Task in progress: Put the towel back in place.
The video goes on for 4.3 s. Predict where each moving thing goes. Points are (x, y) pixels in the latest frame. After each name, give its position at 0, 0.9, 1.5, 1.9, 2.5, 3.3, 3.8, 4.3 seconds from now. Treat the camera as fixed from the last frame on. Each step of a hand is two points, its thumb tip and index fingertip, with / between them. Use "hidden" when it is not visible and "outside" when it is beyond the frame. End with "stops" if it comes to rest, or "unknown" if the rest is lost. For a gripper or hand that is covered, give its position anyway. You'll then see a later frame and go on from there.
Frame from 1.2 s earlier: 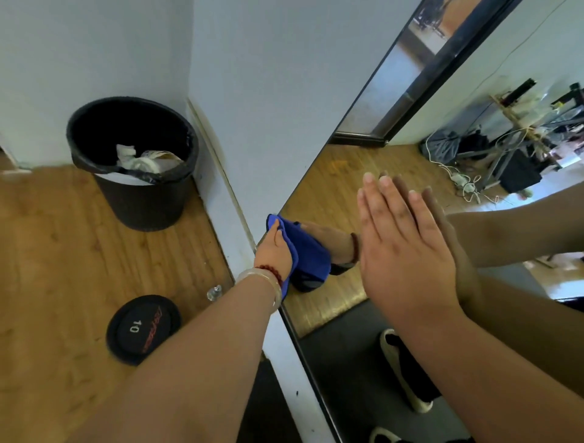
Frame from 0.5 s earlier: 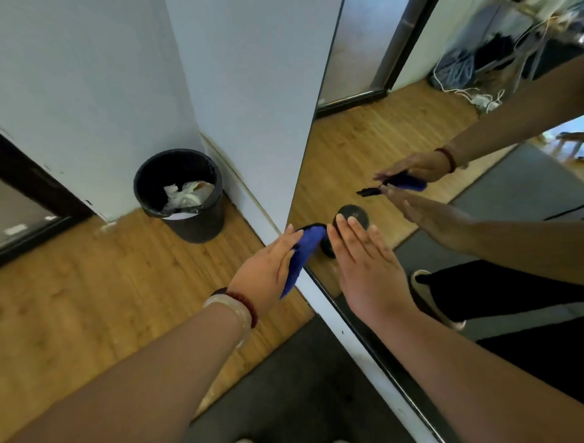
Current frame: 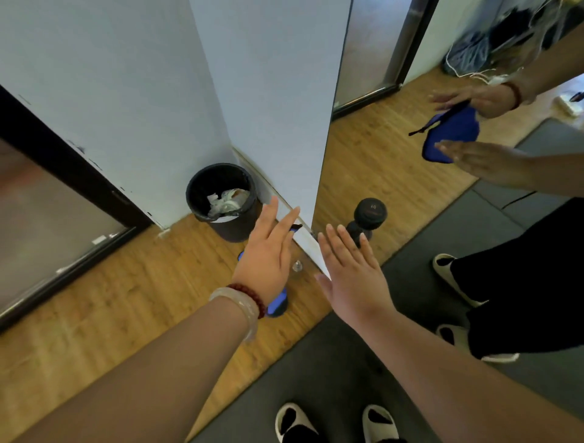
blue towel with black trim: (276, 300) (241, 184) (191, 182) (173, 198) (224, 220) (265, 261) (265, 289) (267, 282)
left hand: (290, 233)/(299, 202) (244, 185)/(238, 148) (172, 179)/(187, 173) (173, 192)/(182, 175) (199, 220)/(210, 214) (243, 271)/(255, 256) (249, 303)/(267, 290) (252, 298)/(264, 283)
right hand: (319, 271)/(325, 231) (255, 165)/(253, 170) (192, 180)/(198, 166) (190, 190)/(186, 182) (240, 233)/(237, 223) (277, 274)/(278, 258) (287, 315)/(281, 292) (275, 300)/(279, 283)

